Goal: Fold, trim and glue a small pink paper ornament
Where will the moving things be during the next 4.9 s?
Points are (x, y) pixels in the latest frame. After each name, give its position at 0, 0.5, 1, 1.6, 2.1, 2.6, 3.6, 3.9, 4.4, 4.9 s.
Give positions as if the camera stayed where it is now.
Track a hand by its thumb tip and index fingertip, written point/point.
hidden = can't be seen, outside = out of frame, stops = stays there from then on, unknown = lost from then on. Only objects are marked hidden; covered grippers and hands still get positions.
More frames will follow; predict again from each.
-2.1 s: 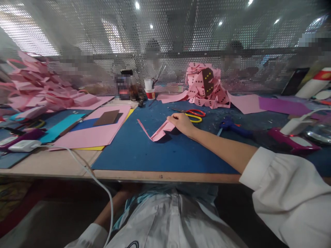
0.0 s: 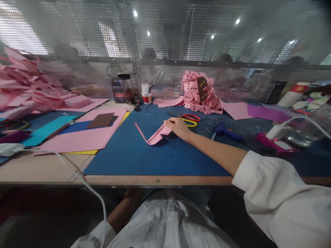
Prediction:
right hand: (165, 121)/(171, 128) (165, 121)/(171, 128) (165, 121)/(169, 128) (165, 121)/(168, 128) (165, 120)/(169, 127) (164, 116)/(166, 124) (159, 121)/(164, 129) (159, 122)/(164, 130) (162, 119)/(166, 127) (165, 116)/(169, 124)

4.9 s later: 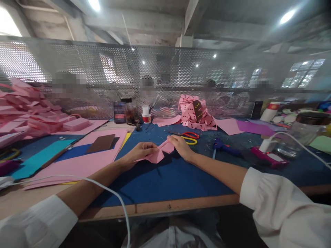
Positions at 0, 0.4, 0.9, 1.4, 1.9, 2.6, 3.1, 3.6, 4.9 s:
folded pink paper ornament with strip: (160, 152) (160, 152) (160, 151) (161, 150) (165, 145) (163, 146) (162, 148) (163, 150) (161, 148)
right hand: (169, 136)/(173, 143) (165, 141)/(170, 146) (168, 137)/(172, 145) (170, 134)/(175, 142) (173, 132)/(178, 140) (166, 137)/(170, 142) (165, 140)/(168, 145) (163, 141)/(166, 145) (169, 135)/(172, 146)

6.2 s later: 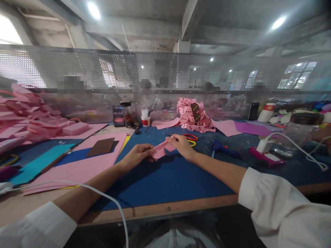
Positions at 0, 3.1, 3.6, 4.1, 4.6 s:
left hand: (158, 150)/(158, 153) (158, 153)/(158, 152) (158, 152)/(157, 152) (158, 151)/(159, 151) (157, 151)/(159, 146)

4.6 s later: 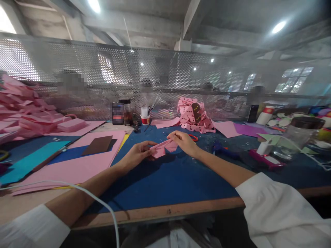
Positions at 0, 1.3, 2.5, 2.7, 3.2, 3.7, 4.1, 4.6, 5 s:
left hand: (157, 150)/(159, 145) (157, 153)/(160, 151) (156, 152)/(161, 151) (158, 152)/(162, 151) (156, 150)/(157, 150) (156, 148)/(156, 150) (157, 147)/(156, 151) (155, 146)/(155, 152) (155, 147)/(158, 145)
right hand: (170, 134)/(167, 138) (178, 143)/(172, 141) (165, 148)/(162, 144) (165, 149)/(162, 144) (174, 139)/(172, 135) (178, 132)/(176, 137) (177, 133)/(175, 137) (178, 133)/(176, 136) (173, 139)/(174, 138)

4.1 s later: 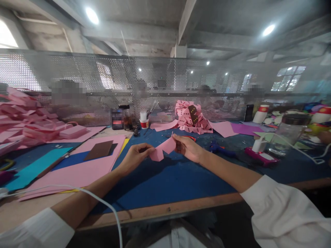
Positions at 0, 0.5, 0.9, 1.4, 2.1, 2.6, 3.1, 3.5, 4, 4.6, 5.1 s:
folded pink paper ornament with strip: (163, 149) (163, 150) (165, 146) (167, 144) (166, 152) (164, 154) stops
left hand: (155, 149)/(155, 153) (154, 148)/(154, 154) (154, 149)/(157, 147) (166, 142)/(167, 145) (167, 146)/(166, 148) (167, 147)/(166, 148) (166, 146)/(164, 147) (167, 147)/(166, 148) (166, 148)/(166, 148) stops
right hand: (174, 135)/(173, 139) (175, 135)/(174, 138) (170, 141)/(171, 139) (165, 148)/(168, 146) (168, 143)/(168, 144) (169, 142)/(168, 145) (168, 148)/(166, 145) stops

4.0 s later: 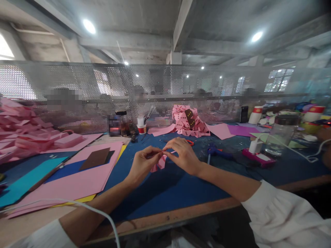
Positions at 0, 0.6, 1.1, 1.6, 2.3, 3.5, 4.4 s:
left hand: (164, 153)/(164, 154) (162, 154)/(163, 155) (162, 154)/(163, 154) (162, 155)/(162, 155) (164, 154)/(163, 156) (152, 152)/(159, 150) (159, 156)/(161, 153)
right hand: (165, 153)/(164, 151) (164, 154)/(165, 152) (164, 154)/(165, 152) (165, 154)/(166, 154) (166, 153)/(167, 154) (168, 147)/(170, 151) (169, 146)/(170, 151)

